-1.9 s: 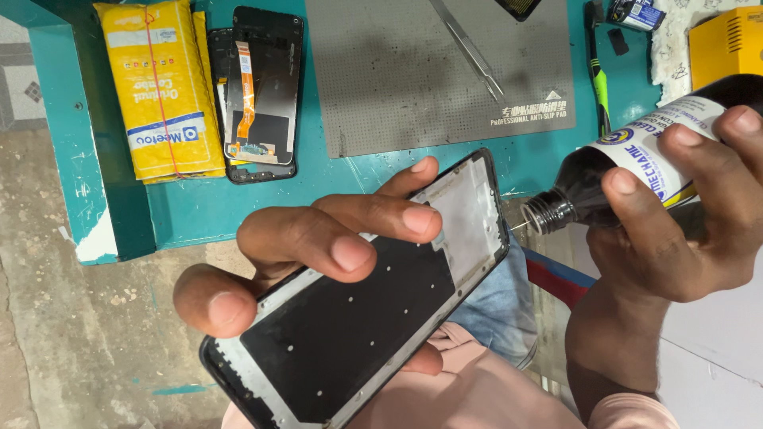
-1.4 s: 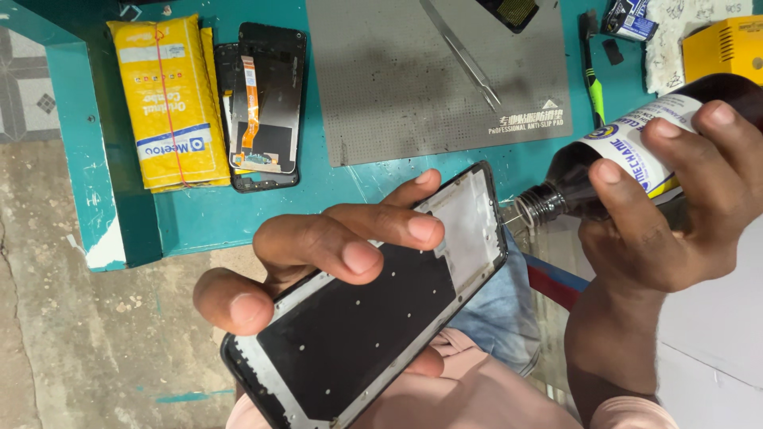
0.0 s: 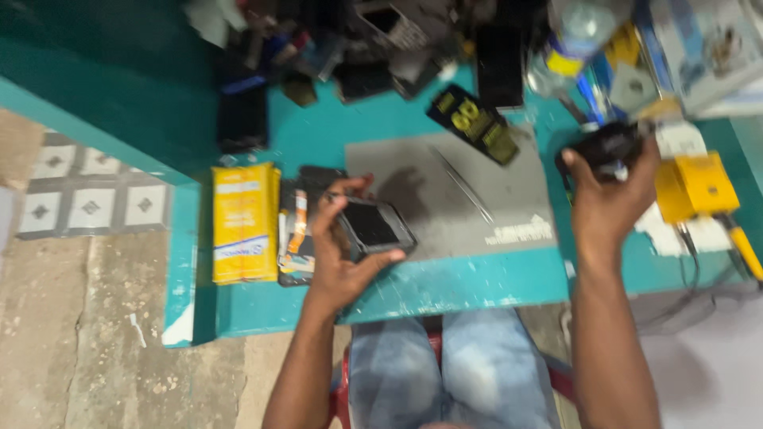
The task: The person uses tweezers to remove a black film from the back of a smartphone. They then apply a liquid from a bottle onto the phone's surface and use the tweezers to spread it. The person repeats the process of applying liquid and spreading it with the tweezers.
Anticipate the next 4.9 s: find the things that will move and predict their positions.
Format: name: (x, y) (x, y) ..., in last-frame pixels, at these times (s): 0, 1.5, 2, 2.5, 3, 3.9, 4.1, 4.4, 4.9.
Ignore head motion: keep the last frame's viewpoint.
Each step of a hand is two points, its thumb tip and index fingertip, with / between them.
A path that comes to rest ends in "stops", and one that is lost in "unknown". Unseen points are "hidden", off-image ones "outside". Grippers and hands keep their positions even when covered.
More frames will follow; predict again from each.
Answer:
black and silver smartphone frame: (372, 226) (369, 225) (387, 216) stops
dark bottle with white label: (606, 150) (553, 143) hidden hidden hidden hidden hidden hidden hidden
metal tweezers: (464, 185) (449, 181) (473, 197) (440, 202) (436, 207) (438, 217) (437, 219) (440, 221) (439, 225)
left hand: (405, 260)/(346, 199) (403, 257)/(347, 203) (405, 260)/(383, 185) (411, 264)/(388, 190) (408, 265)/(385, 193) (406, 261)/(385, 190) (402, 263)/(373, 196) (400, 262)/(375, 193) (405, 266)/(380, 193)
right hand: (561, 156)/(633, 135) (445, 206)/(465, 187) (445, 225)/(459, 205) (419, 225)/(435, 198) (417, 225)/(424, 211) (420, 239)/(419, 229) (419, 236)/(420, 226) (420, 244)/(419, 234) (421, 243)/(418, 239)

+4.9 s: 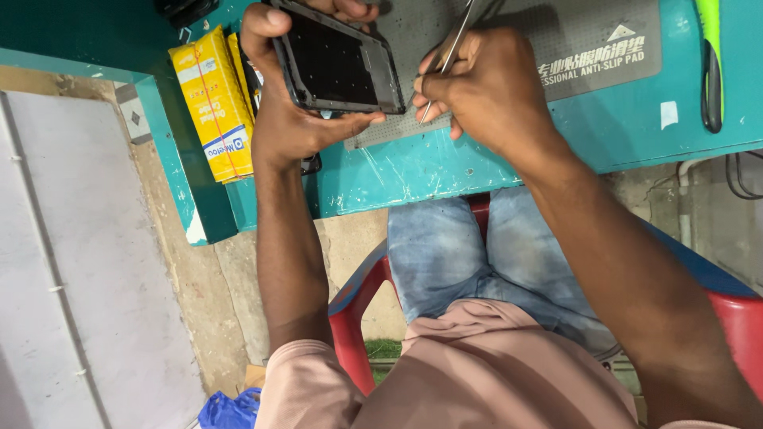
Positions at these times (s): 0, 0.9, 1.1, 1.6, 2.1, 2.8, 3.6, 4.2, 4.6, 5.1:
black and silver smartphone frame: (336, 62) (337, 64) (336, 64) (335, 63) (325, 72) (321, 65) (330, 66) (333, 69) stops
metal tweezers: (454, 45) (459, 47) (460, 44) (482, 184) (514, 199) (465, 32) (472, 38) (464, 46) (464, 50) (471, 56)
left hand: (393, 123)/(283, 19) (393, 120)/(284, 21) (392, 120)/(285, 24) (393, 114)/(284, 27) (389, 125)/(280, 37) (386, 124)/(272, 28) (389, 127)/(282, 32) stops
right hand: (425, 82)/(424, 75) (432, 70)/(430, 72) (430, 69)/(429, 60) (485, 123)/(472, 125) (490, 147)/(484, 143) (411, 73)/(420, 55) (413, 65)/(427, 48) (414, 69)/(424, 56) (417, 70)/(428, 59) (425, 79)/(433, 68)

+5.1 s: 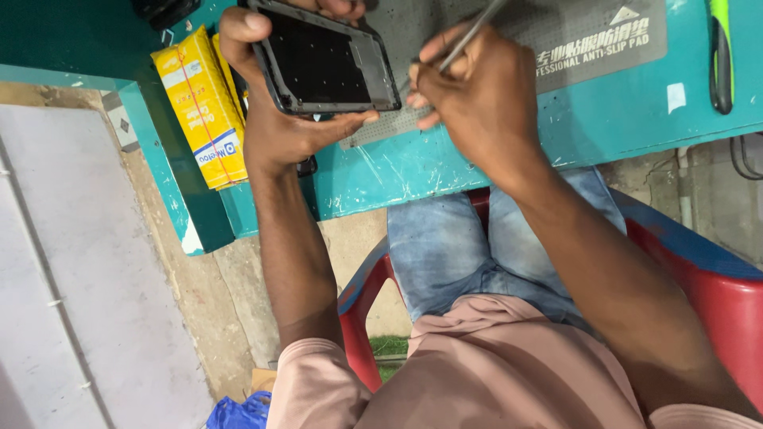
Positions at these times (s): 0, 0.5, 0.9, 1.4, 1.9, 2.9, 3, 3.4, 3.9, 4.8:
black and silver smartphone frame: (324, 61) (323, 66) (324, 64) (329, 64) (332, 64) (332, 64) (331, 65) (335, 70) (328, 66) (304, 59)
metal tweezers: (465, 40) (471, 51) (466, 46) (449, 30) (442, 23) (459, 50) (461, 48) (462, 53) (509, 56) (557, 171)
left hand: (389, 117)/(267, 27) (387, 124)/(267, 34) (387, 122)/(270, 34) (389, 122)/(273, 31) (390, 124)/(278, 34) (392, 123)/(281, 35) (392, 124)/(284, 32) (397, 130)/(290, 35) (390, 124)/(277, 31) (378, 120)/(262, 28)
right hand: (418, 68)/(427, 55) (417, 79)/(424, 67) (420, 75)/(424, 66) (414, 42)/(418, 33) (416, 42)/(420, 33) (423, 81)/(425, 72) (424, 78)/(424, 73) (429, 77)/(425, 73) (460, 77)/(464, 69) (549, 126)/(544, 125)

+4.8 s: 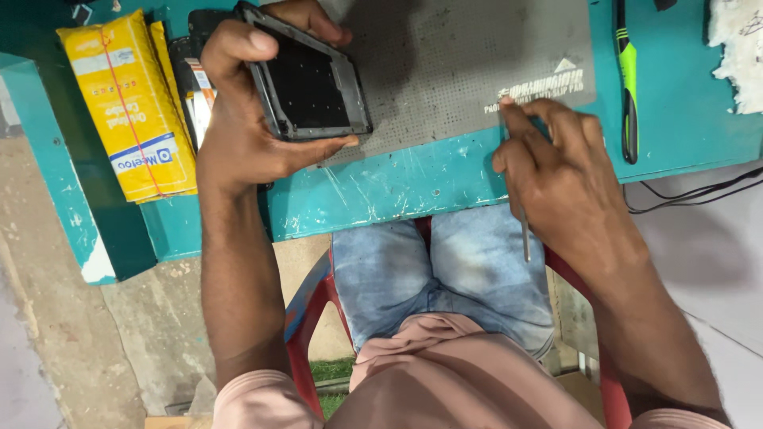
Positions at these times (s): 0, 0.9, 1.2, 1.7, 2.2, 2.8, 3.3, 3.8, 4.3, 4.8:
black and silver smartphone frame: (308, 79) (306, 78) (307, 76) (303, 81) (297, 86) (297, 87) (302, 90) (304, 90) (297, 88) (326, 83)
metal tweezers: (521, 203) (633, 142) (634, 146) (628, 189) (519, 129) (445, 71) (437, 79) (430, 80) (422, 80) (427, 89)
left hand: (367, 146)/(283, 44) (362, 140)/(278, 42) (364, 141)/(280, 42) (364, 140)/(274, 43) (356, 147)/(245, 47) (349, 150)/(290, 35) (356, 151)/(284, 43) (357, 156)/(273, 51) (345, 158)/(309, 55) (356, 142)/(307, 20)
right hand: (514, 163)/(511, 162) (565, 129)/(570, 119) (551, 143)/(547, 119) (560, 197)/(558, 172) (440, 135)/(470, 93) (392, 90)/(408, 76) (390, 92)/(404, 79) (391, 89)/(403, 78) (387, 89)/(397, 81) (389, 100)/(399, 90)

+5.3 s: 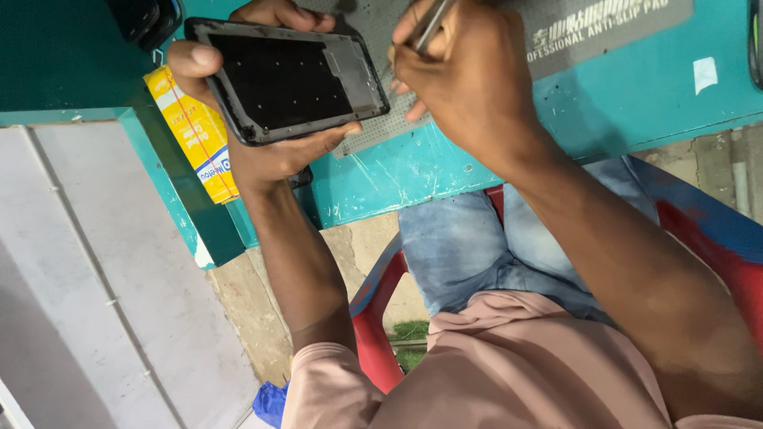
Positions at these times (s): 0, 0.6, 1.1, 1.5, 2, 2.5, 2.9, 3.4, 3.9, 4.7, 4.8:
metal tweezers: (432, 26) (439, 30) (452, 42) (442, 37) (441, 39) (440, 45) (449, 53) (447, 48) (444, 47) (409, 40) (417, 46)
left hand: (363, 135)/(281, 32) (368, 137)/(233, 60) (367, 130)/(226, 57) (368, 132)/(260, 36) (369, 129)/(230, 57) (370, 129)/(225, 60) (371, 129)/(226, 60) (373, 133)/(225, 66) (370, 134)/(256, 42) (375, 130)/(230, 67) (375, 129)/(230, 64)
right hand: (396, 45)/(403, 35) (403, 57)/(411, 41) (407, 75)/(415, 63) (400, 62)/(412, 52) (408, 67)/(413, 56) (399, 64)/(407, 56) (409, 82)/(417, 72) (413, 71)/(418, 62) (408, 76)/(412, 65) (401, 61)/(403, 54) (405, 73)/(408, 62)

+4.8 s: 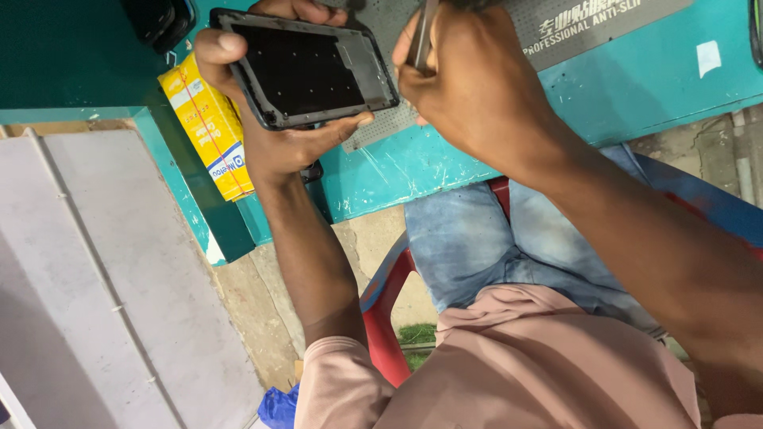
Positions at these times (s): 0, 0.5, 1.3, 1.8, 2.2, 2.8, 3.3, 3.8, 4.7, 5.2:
black and silver smartphone frame: (306, 69) (302, 75) (303, 71) (286, 78) (255, 96) (252, 192) (251, 197) (255, 244) (262, 239) (264, 230)
metal tweezers: (423, 33) (436, 35) (437, 23) (573, 25) outside outside (431, 6) stops
green and black toothbrush: (757, 26) (757, 26) (757, 26) (757, 26) (757, 26) (757, 26) outside (631, 179) (561, 80) (514, 165)
left hand: (382, 119)/(242, 48) (379, 123)/(244, 54) (380, 118)/(241, 48) (369, 121)/(220, 57) (319, 144)/(177, 61) (318, 238)/(221, 126) (306, 267)/(237, 124) (271, 326)/(290, 162) (341, 311)/(259, 203) (348, 283)/(170, 190)
right hand: (411, 62)/(414, 50) (413, 62)/(415, 55) (408, 56)/(412, 48) (470, 56)/(483, 48) (488, 118)/(455, 112) outside outside (565, 198)/(538, 200) (530, 84)/(507, 110) (498, 195)/(477, 202)

